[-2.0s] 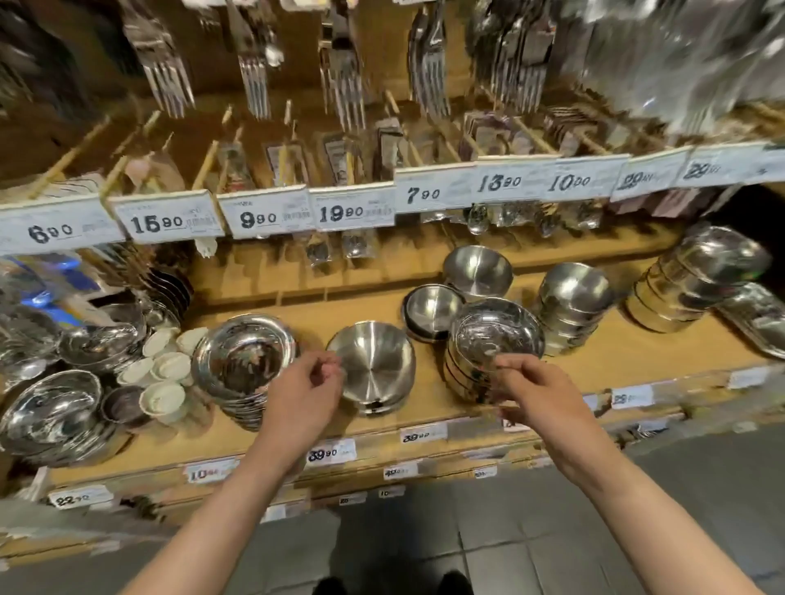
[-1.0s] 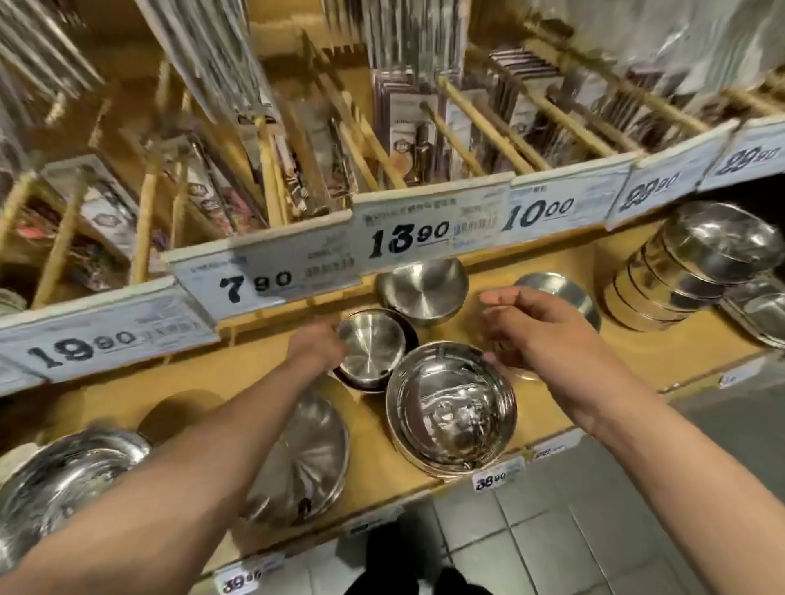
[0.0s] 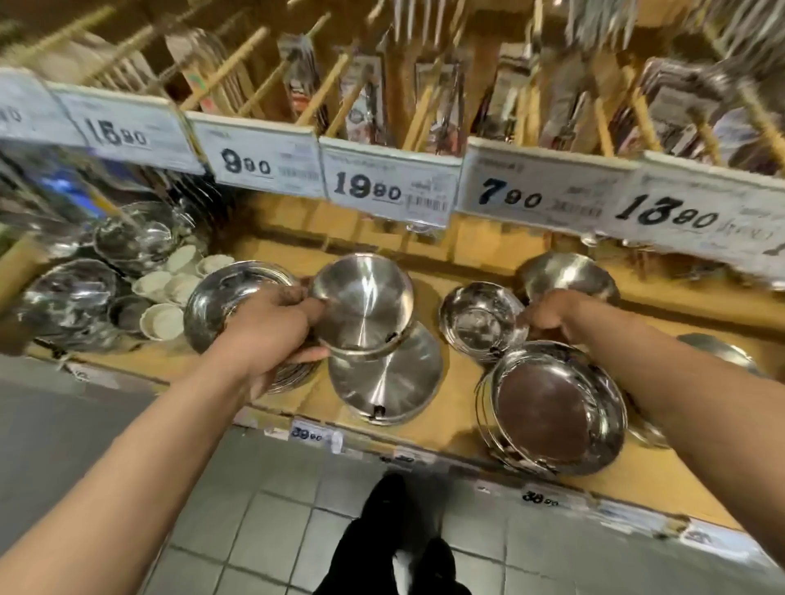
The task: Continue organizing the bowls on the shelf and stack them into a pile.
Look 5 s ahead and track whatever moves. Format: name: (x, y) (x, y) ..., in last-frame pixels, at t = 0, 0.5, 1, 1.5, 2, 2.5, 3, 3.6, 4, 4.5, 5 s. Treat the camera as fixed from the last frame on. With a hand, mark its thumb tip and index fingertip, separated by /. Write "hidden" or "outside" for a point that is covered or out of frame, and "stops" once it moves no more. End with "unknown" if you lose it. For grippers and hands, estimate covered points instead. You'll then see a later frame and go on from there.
small brushed steel bowl: (361, 304) (361, 307) (374, 324) (257, 333) (92, 294) (113, 293) (143, 295) (216, 309) (504, 372) outside (755, 364)
small polished steel dish: (483, 319) (472, 320) (495, 284) (427, 288) (281, 273) (269, 303) (277, 307) (260, 304) (247, 302) stops
left hand: (326, 308)/(335, 311) (327, 308)/(330, 306) (335, 313)/(344, 317) (212, 332)/(221, 338) (42, 293)/(68, 292) (76, 300)/(82, 297) (102, 305)/(120, 299) (173, 308)/(176, 314) (461, 335)/(471, 341) (730, 364)/(730, 372) (703, 344)/(685, 345)
right hand: (510, 324)/(527, 326) (498, 322)/(504, 324) (537, 308)/(532, 310) (462, 342)/(463, 339) (278, 313)/(286, 304) (263, 332)/(275, 328) (284, 328)/(301, 313) (327, 314)/(329, 325) (586, 367)/(556, 356) outside outside

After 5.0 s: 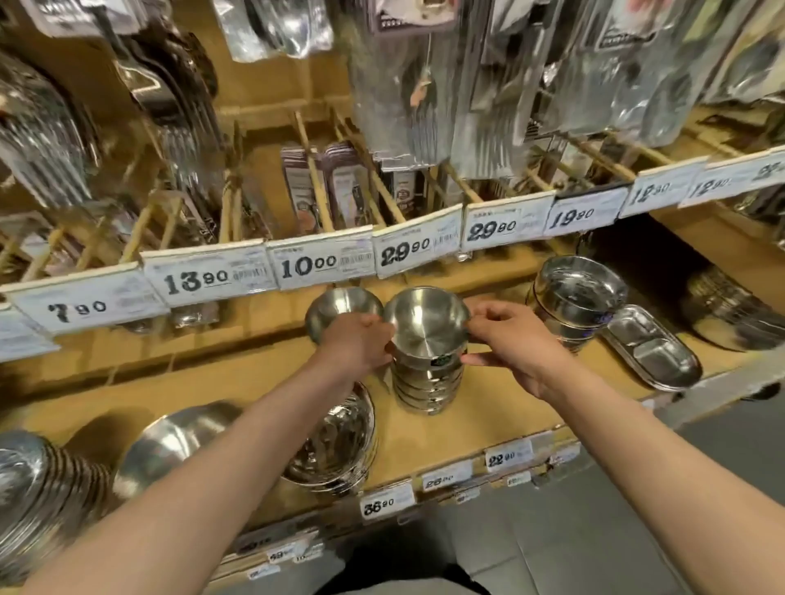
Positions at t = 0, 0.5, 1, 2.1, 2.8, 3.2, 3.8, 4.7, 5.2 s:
wide brushed steel bowl: (342, 310) (342, 310) (342, 310) (342, 310) (342, 310) (344, 320) (282, 321) (131, 452) (168, 451)
left hand: (391, 326)/(391, 330) (389, 336)/(401, 347) (384, 327)/(397, 334) (275, 372)/(283, 372) (277, 342)/(280, 349) (319, 328)/(315, 334) (260, 351)/(273, 339) (93, 534)/(114, 515) (116, 494)/(120, 460)
right hand: (462, 327)/(452, 320) (456, 336)/(457, 329) (449, 328)/(451, 322) (409, 346)/(404, 350) (391, 373)/(379, 384) (425, 425)/(412, 414) (441, 438)/(423, 426) (173, 473)/(190, 438) (194, 455)/(215, 430)

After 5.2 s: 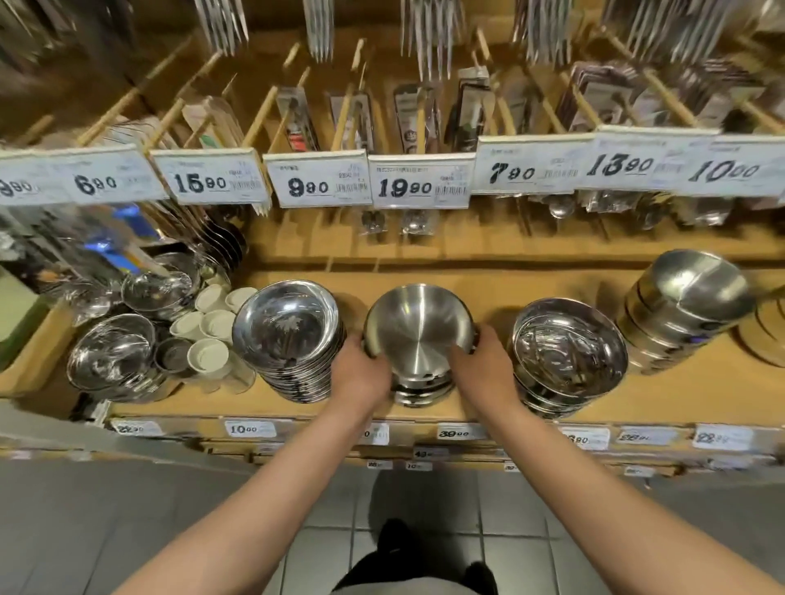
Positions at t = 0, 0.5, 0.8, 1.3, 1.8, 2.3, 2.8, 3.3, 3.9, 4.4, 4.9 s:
stack of deep polished steel bowls: (565, 357) (565, 357) (565, 357) (565, 357) (565, 357) (565, 357) (565, 357) (565, 357) (565, 357) (565, 357) (560, 339)
left hand: (382, 354)/(378, 329) (369, 357)/(365, 323) (370, 355)/(371, 330) (370, 343)/(383, 344) (372, 341)/(376, 324) (367, 343)/(376, 335) (379, 352)/(376, 348) (457, 368)/(467, 381) (532, 429)/(541, 434) (519, 385)/(548, 390) (508, 332)/(534, 329)
right hand: (448, 341)/(458, 326) (446, 367)/(443, 342) (447, 365)/(449, 347) (456, 349)/(448, 332) (468, 352)/(467, 332) (466, 352)/(461, 337) (462, 360)/(470, 350) (646, 406)/(634, 400) (738, 465)/(720, 456) (639, 365)/(615, 354) (615, 322)/(581, 315)

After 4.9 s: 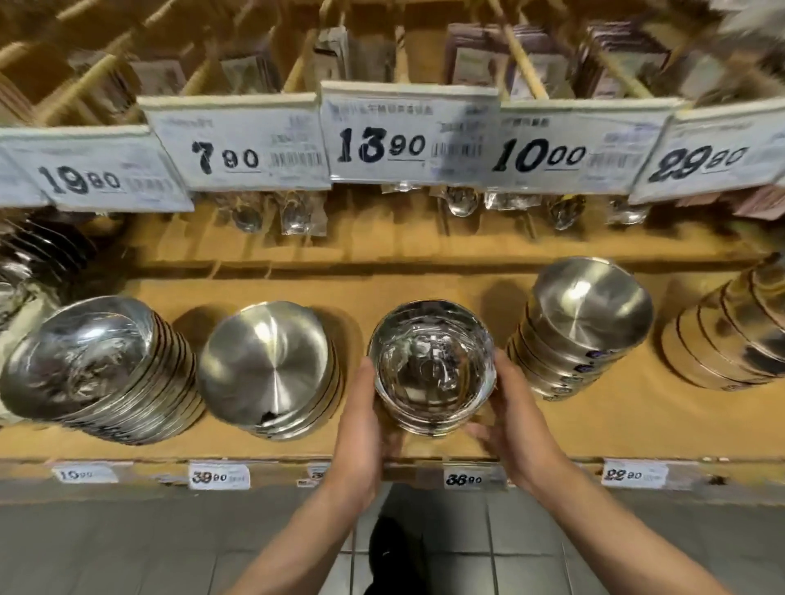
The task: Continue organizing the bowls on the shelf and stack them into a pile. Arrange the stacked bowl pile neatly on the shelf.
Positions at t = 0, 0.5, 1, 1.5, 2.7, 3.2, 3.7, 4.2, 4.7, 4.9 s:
small polished steel dish: (78, 358) (78, 358) (78, 358) (78, 358) (78, 358) (85, 353) (61, 380) (42, 470) outside outside
stack of deep polished steel bowls: (432, 367) (434, 353) (431, 343) (426, 350) (420, 351) stops
tall stack of polished steel dishes: (108, 374) (108, 374) (108, 374) (108, 374) (108, 374) (114, 374) (95, 398) (96, 477) outside outside
left hand: (370, 359)/(408, 354) (368, 337)/(392, 328) (368, 318)/(402, 324) (358, 335)/(396, 335) (14, 416)/(50, 401) (35, 367)/(101, 355) (14, 380)/(81, 364) outside/(63, 416) (190, 559)/(279, 502) outside/(433, 541)
right hand: (490, 348)/(466, 335) (494, 343)/(464, 338) (495, 332)/(464, 327) (485, 335)/(457, 331) (140, 402)/(185, 383) (131, 356)/(145, 336) (115, 380)/(142, 350) (159, 481)/(123, 446) outside outside

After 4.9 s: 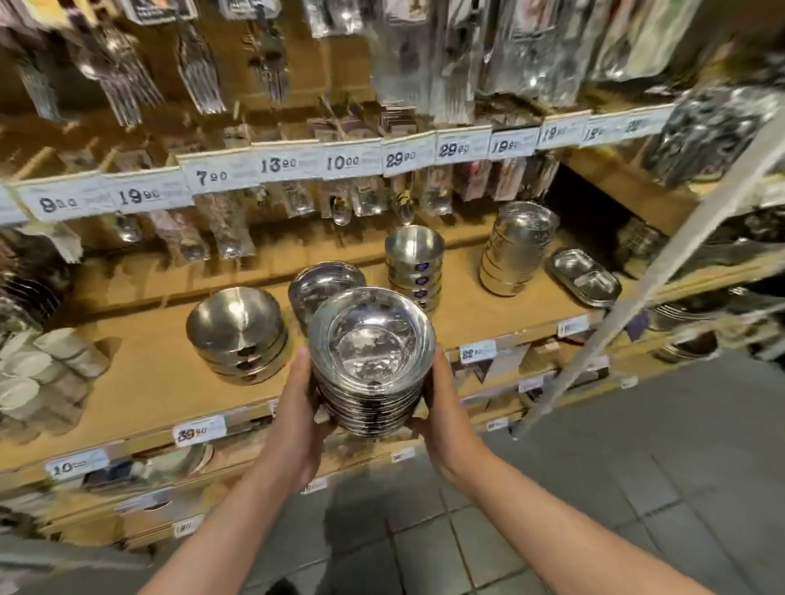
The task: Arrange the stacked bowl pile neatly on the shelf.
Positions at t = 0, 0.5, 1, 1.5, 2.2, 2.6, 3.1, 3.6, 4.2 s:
small polished steel dish: (370, 340) (502, 295) (499, 278) (493, 273) (495, 273) (495, 273) (495, 273) (495, 273) hidden
stack of deep polished steel bowls: (325, 291) (325, 291) (325, 291) (325, 291) (325, 291) (325, 291) (329, 298) (335, 291) (125, 306)
tall stack of polished steel dishes: (372, 366) (492, 327) (490, 312) (480, 309) (490, 310) stops
left hand: (309, 340)/(340, 340) (454, 292)/(476, 288) (463, 278)/(471, 273) (459, 279)/(477, 271) (345, 330)/(356, 326) (295, 319)/(292, 319) (288, 306)/(311, 306) (285, 298)/(309, 285) (39, 317)/(86, 311)
right hand: (425, 341)/(399, 335) (542, 300)/(517, 298) (532, 285)/(513, 280) (528, 282)/(508, 279) (501, 331)/(499, 336) (389, 312)/(380, 310) (361, 277)/(342, 283) (370, 268)/(353, 269) (172, 264)/(154, 286)

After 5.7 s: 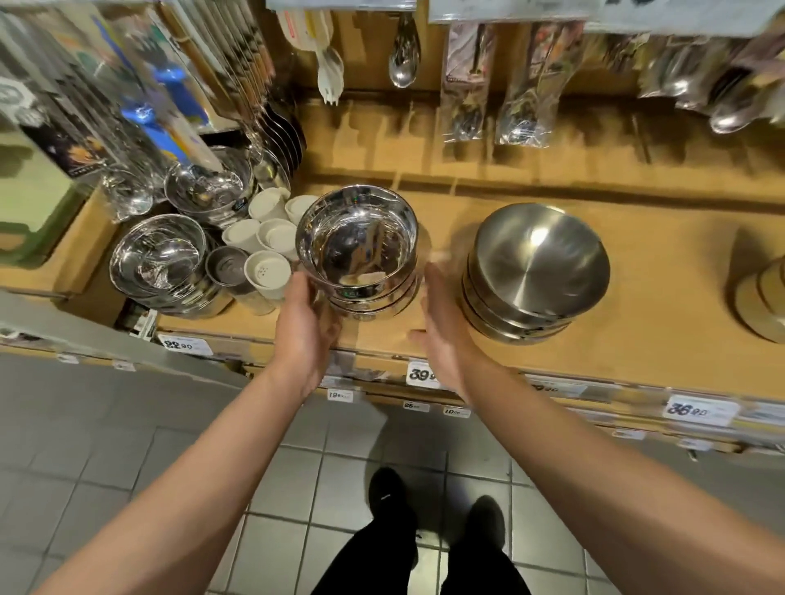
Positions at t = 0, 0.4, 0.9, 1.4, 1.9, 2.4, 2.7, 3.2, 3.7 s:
wide brushed steel bowl: (540, 263) (540, 263) (540, 258) (501, 252) (500, 251) (509, 251) (529, 252) stops
short stack of wide brushed steel bowls: (525, 294) (525, 294) (520, 289) (486, 286) (488, 285) (497, 284) (515, 287) stops
left hand: (309, 270)/(337, 264) (426, 336)/(442, 330) (470, 263)/(495, 262) (449, 253)/(466, 248) (436, 265)/(446, 242) (446, 261)/(455, 237) (462, 264)/(482, 244) (452, 246)/(478, 256) (460, 252)/(485, 258)
right hand: (429, 256)/(419, 248) (566, 359)/(549, 354) (602, 254)/(572, 260) (561, 257)/(541, 253) (554, 252)/(530, 245) (566, 254)/(542, 241) (589, 256)/(561, 247) (585, 261)/(551, 259) (584, 264)/(556, 250)

